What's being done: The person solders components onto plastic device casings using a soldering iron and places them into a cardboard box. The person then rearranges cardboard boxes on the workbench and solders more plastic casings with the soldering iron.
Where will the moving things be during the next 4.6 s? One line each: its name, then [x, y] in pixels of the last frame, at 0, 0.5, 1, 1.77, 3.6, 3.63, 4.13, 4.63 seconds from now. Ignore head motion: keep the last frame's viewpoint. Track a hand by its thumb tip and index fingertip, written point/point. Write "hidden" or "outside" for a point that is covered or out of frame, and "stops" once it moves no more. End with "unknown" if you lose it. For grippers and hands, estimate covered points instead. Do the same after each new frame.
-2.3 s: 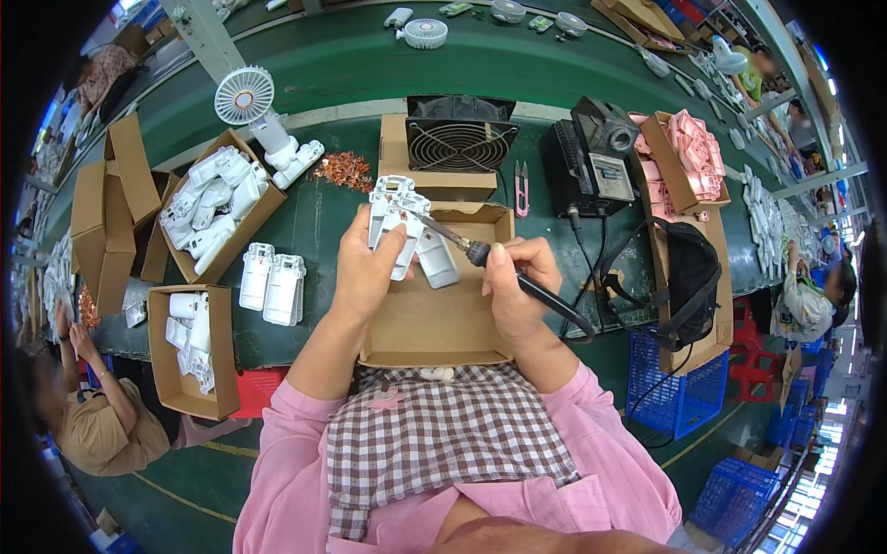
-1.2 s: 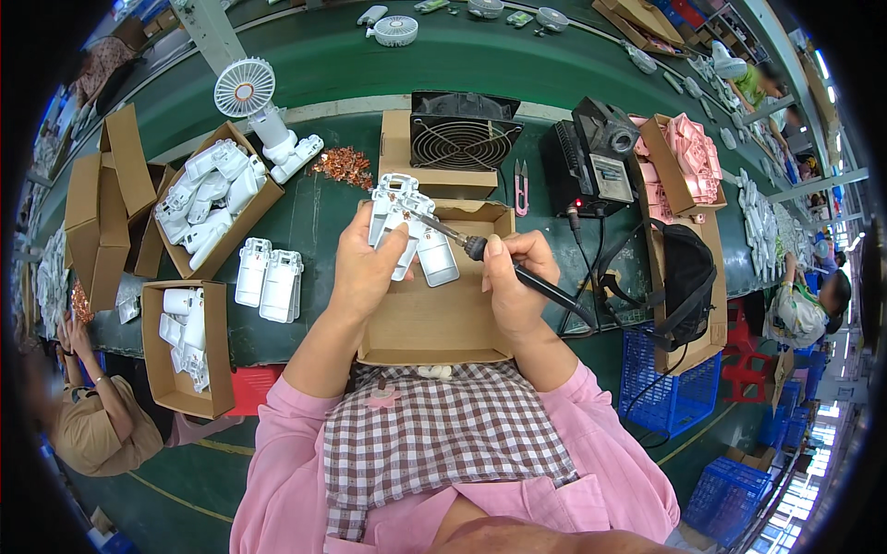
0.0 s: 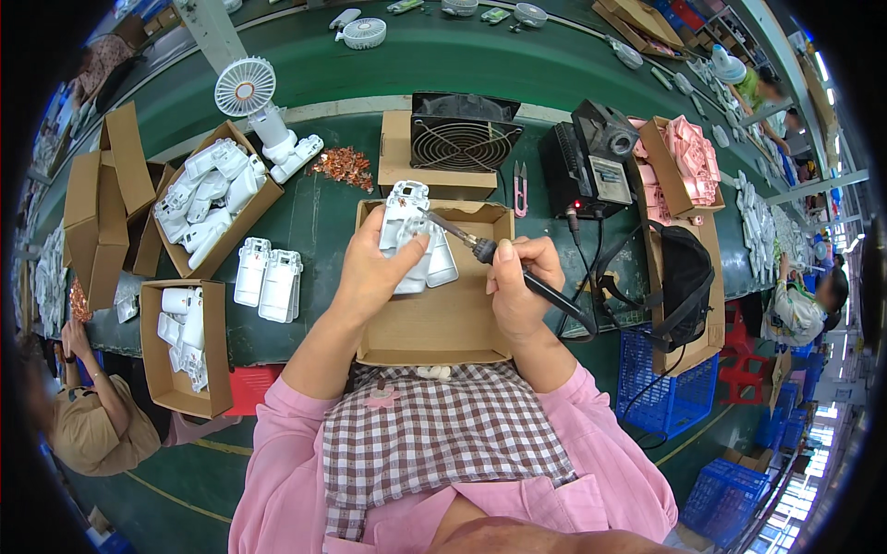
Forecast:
stack of white plastic casings: [405, 233] [402, 229] hidden hidden [424, 276] stops
stack of white plastic casings: [252, 271] [252, 271] [252, 271] [252, 271] [268, 243] [272, 238] [408, 232] [406, 230]
right hand: [500, 248]/[509, 256] [486, 246]/[496, 255] [483, 245]/[494, 254] [486, 244]/[497, 253] [523, 256]/[527, 252] [525, 258]/[527, 251] [535, 269]/[531, 273] [509, 254]/[516, 271]

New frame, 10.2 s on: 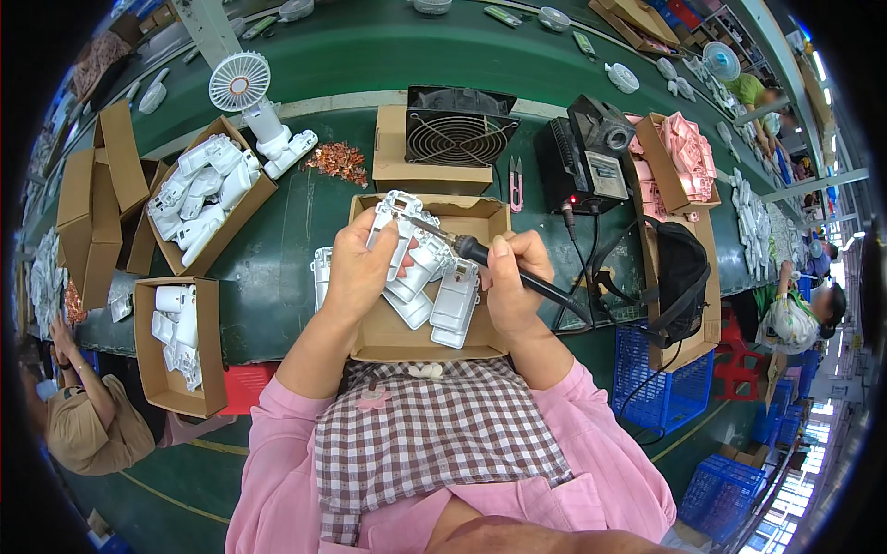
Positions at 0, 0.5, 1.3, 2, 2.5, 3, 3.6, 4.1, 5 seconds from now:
black soldering iron: [488, 258] [487, 258] [503, 256] [505, 258] [509, 263] [496, 259] [495, 258] [495, 257] [509, 258]
stack of white plastic casings: [394, 231] [399, 233] [419, 278] [419, 278] [419, 278] [419, 278] [419, 278] [419, 278] hidden
stack of white plastic casings: [322, 276] [322, 276] [322, 276] [298, 265] [402, 228] [400, 228] [397, 227] [402, 229] [410, 231]
left hand: [395, 222]/[408, 218] [400, 224]/[413, 222] [389, 257]/[381, 223] [306, 267]/[307, 248] [418, 232]/[411, 212] unknown
right hand: [493, 243]/[499, 259] [492, 242]/[497, 258] [520, 246]/[523, 260] [519, 247]/[522, 260] [529, 256]/[527, 264] [505, 246]/[511, 262] [504, 245]/[508, 259] [506, 243]/[511, 257] [532, 251]/[529, 260]

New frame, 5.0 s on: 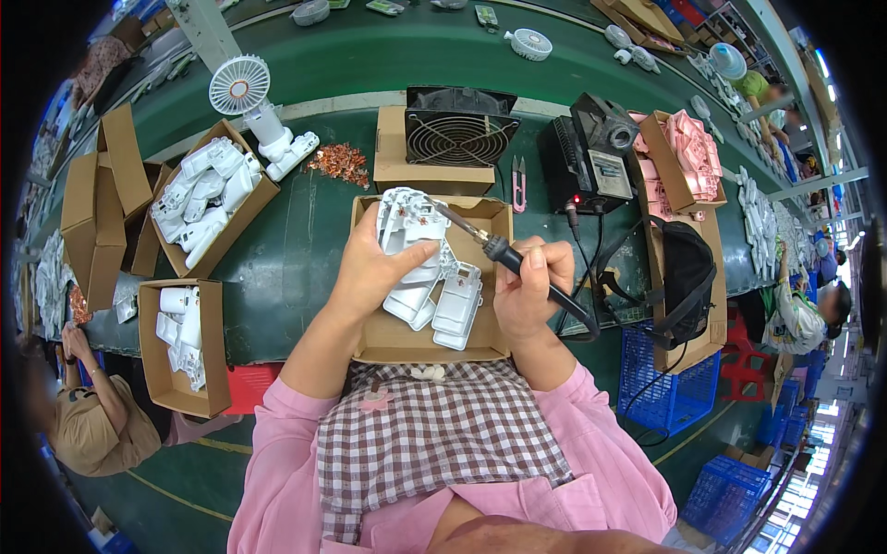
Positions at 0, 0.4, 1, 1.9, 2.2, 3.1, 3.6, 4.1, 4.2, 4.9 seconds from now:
black soldering iron: [510, 259] [495, 259] [489, 259] [491, 256] [501, 256] [486, 258] [489, 256] [488, 256] [487, 255] [509, 246]
stack of white plastic casings: [410, 233] [393, 229] [394, 230] [398, 233] [401, 232] [394, 233] [396, 234] [400, 234] [400, 233] [378, 246]
left hand: [432, 242]/[418, 214] [401, 222]/[401, 205] [400, 222]/[403, 207] [405, 231]/[412, 216] [410, 230]/[411, 212] [394, 222]/[407, 214] [396, 223]/[409, 215] [403, 224]/[416, 220] [403, 224]/[417, 219] [289, 295]/[265, 267]
right hand: [532, 253]/[530, 261] [508, 246]/[512, 259] [497, 244]/[503, 258] [499, 243]/[503, 256] [515, 245]/[517, 258] [492, 243]/[497, 257] [498, 241]/[503, 256] [496, 242]/[501, 255] [495, 241]/[500, 254] [529, 233]/[532, 252]

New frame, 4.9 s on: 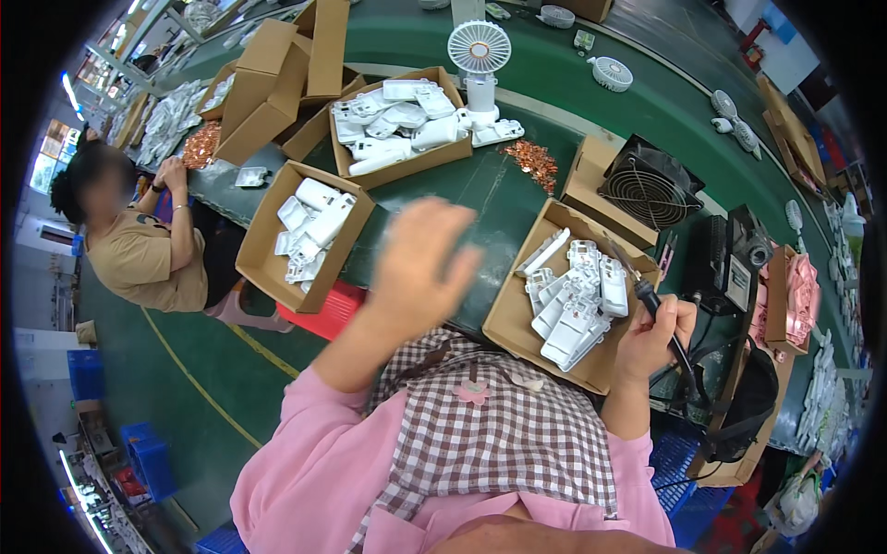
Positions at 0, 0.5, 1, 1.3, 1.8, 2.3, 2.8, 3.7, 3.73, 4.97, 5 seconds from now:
black soldering iron: [651, 302] [651, 307] [644, 304] [645, 306] [642, 308] [640, 306] [642, 313] [642, 308] [640, 306] [636, 297] [632, 296]
small cardboard box of white casings: [305, 235] [316, 245] [418, 241] [426, 239] stops
large cardboard box of white casings: [399, 127] [399, 127] [399, 127] [399, 127] [399, 127] [397, 124] [379, 125] [368, 104] [364, 102] [364, 79] [376, 64]
left hand: [460, 247]/[454, 211] [266, 263]/[261, 261] [371, 282]/[338, 253] [402, 223]/[386, 197] [437, 205]/[422, 168] [340, 178]/[357, 165] [342, 180]/[334, 173] [313, 173]/[307, 167] [311, 174]/[305, 168] [244, 222]/[245, 210] [250, 216]/[252, 204]
right hand: [672, 299]/[665, 316] [666, 296]/[659, 308] [660, 294]/[654, 309] [663, 295]/[657, 311] [657, 298]/[652, 311] [656, 298]/[652, 311] [645, 290]/[641, 304] [652, 291]/[646, 307] [653, 292]/[648, 307] [646, 286]/[640, 297] [640, 279]/[632, 290]

